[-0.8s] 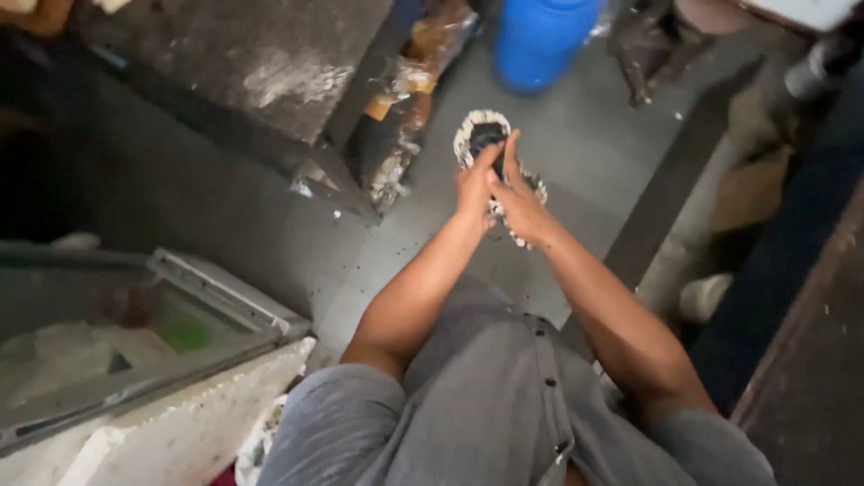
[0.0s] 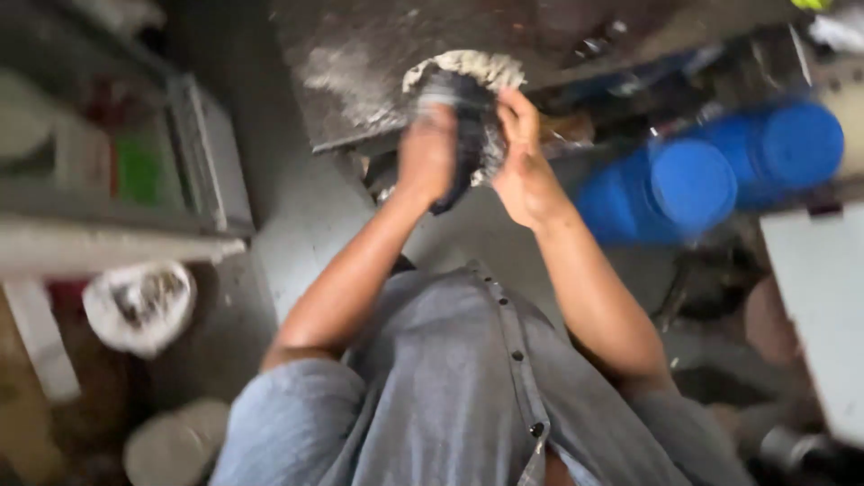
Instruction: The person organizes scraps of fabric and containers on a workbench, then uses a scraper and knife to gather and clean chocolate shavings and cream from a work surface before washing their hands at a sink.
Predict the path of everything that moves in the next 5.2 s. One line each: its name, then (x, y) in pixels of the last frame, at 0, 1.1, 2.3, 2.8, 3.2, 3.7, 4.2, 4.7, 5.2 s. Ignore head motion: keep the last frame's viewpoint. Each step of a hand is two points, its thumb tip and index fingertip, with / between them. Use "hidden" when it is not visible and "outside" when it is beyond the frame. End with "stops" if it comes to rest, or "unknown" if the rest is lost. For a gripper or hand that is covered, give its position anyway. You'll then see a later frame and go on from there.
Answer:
black and white cleaning rag: (462, 115) (387, 101) (497, 131) outside stops
left hand: (445, 122)/(454, 123) (203, 108)/(238, 89) (329, 108)/(322, 86) (535, 136)/(532, 107) (460, 267)/(436, 270) (443, 276)/(440, 282) (371, 294)/(362, 292) (318, 119)/(330, 100) (343, 219)/(335, 215)
right hand: (496, 142)/(496, 109) (328, 99)/(309, 76) (512, 120)/(505, 88) (696, 15)/outside (598, 202)/(579, 196) (582, 186)/(557, 185) (540, 184)/(545, 179) (401, 125)/(388, 108) outside

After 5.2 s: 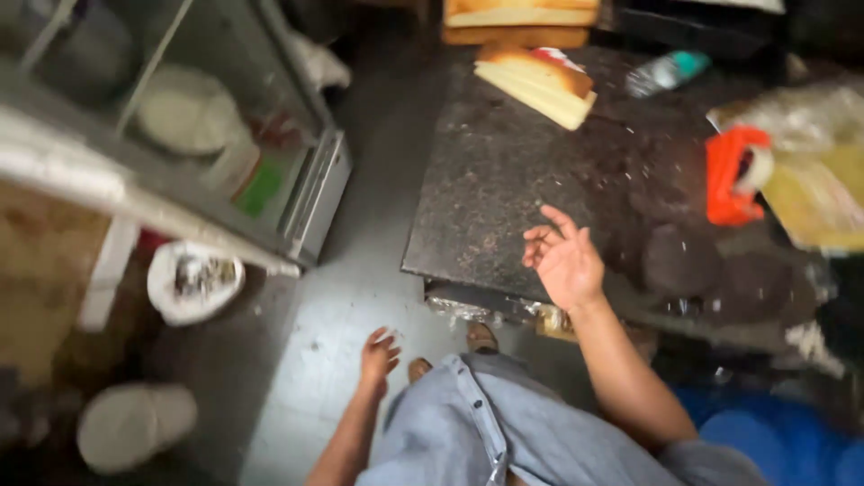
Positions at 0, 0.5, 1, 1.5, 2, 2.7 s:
left hand: (392, 335)/(387, 324) (348, 376)/(335, 373) outside outside (321, 466)/(347, 462) outside
right hand: (589, 231)/(544, 210) (393, 202)/(398, 187) (178, 427)/(180, 427) outside outside outside

